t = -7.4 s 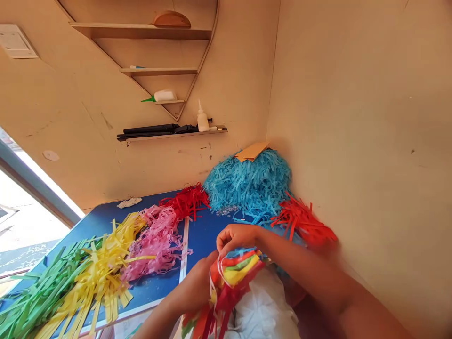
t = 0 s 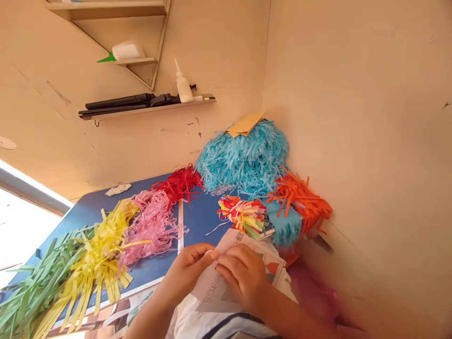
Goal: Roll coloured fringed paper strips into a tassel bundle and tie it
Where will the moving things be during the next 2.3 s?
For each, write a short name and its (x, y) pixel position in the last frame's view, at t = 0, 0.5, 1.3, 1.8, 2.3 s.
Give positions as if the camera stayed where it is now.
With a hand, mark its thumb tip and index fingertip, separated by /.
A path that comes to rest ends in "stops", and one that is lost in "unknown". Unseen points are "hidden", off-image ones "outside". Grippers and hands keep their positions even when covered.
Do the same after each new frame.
white printed packaging card: (230, 273) (235, 268) (231, 266) (221, 286) (210, 310)
right hand: (223, 265)/(218, 261) (231, 259)/(234, 237) (223, 274)/(220, 271) (270, 324)/(262, 281) outside/(221, 335)

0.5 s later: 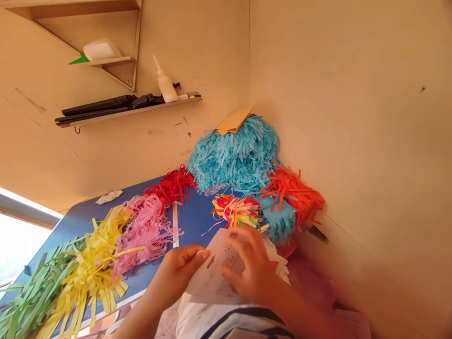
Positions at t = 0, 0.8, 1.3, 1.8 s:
white printed packaging card: (226, 269) (224, 266) (214, 288) (204, 313)
right hand: (221, 260)/(223, 238) (215, 276)/(212, 274) (265, 319)/(256, 278) outside/(215, 336)

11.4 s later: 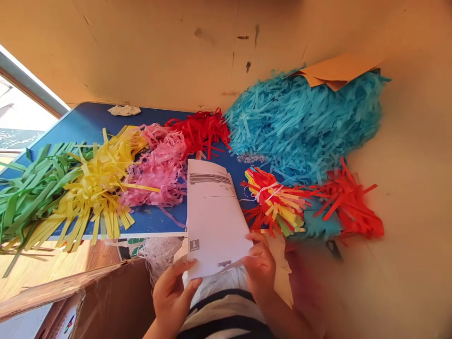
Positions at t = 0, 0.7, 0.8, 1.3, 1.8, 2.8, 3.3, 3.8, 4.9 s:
white printed packaging card: (213, 218) (211, 207) (211, 206) (214, 207) (221, 196) (202, 196) (204, 190) (193, 192) (187, 212)
left hand: (199, 277)/(193, 264) (210, 279)/(208, 280) (212, 278)/(210, 281) (215, 285)/(213, 286) (213, 284)/(218, 263) (218, 278)/(222, 268) (218, 274)/(223, 273) (214, 275)/(222, 271) (206, 278)/(206, 261)
right hand: (243, 259)/(246, 261) (236, 254)/(251, 244) (236, 255)/(251, 243) (233, 255)/(249, 241) (236, 254)/(251, 244) (234, 261)/(251, 245) (234, 258)/(249, 246) (235, 261)/(246, 249) (246, 276)/(246, 245)

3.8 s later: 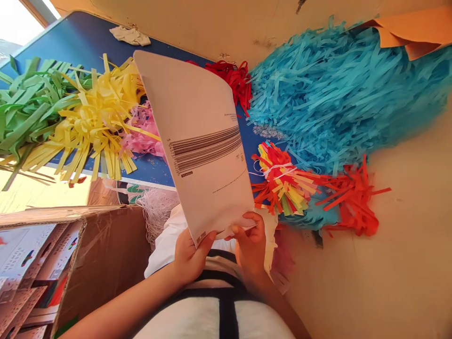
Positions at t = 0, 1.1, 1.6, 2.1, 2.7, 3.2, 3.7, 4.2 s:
white printed packaging card: (201, 151) (195, 166) (302, 182) (291, 284) (285, 237) (273, 245) (272, 271) (272, 265)
left hand: (211, 232)/(218, 230) (206, 232)/(206, 218) (250, 233)/(246, 239) (280, 245)/(257, 255) (278, 220)/(284, 220) (255, 218)/(269, 221) (255, 238)/(268, 240) (253, 239)/(266, 243)
right hand: (232, 224)/(244, 217) (244, 239)/(249, 213) (274, 230)/(255, 212) (299, 282)/(302, 241) (318, 210)/(313, 210) (292, 227)/(274, 215) (279, 251)/(265, 249) (286, 245)/(267, 242)

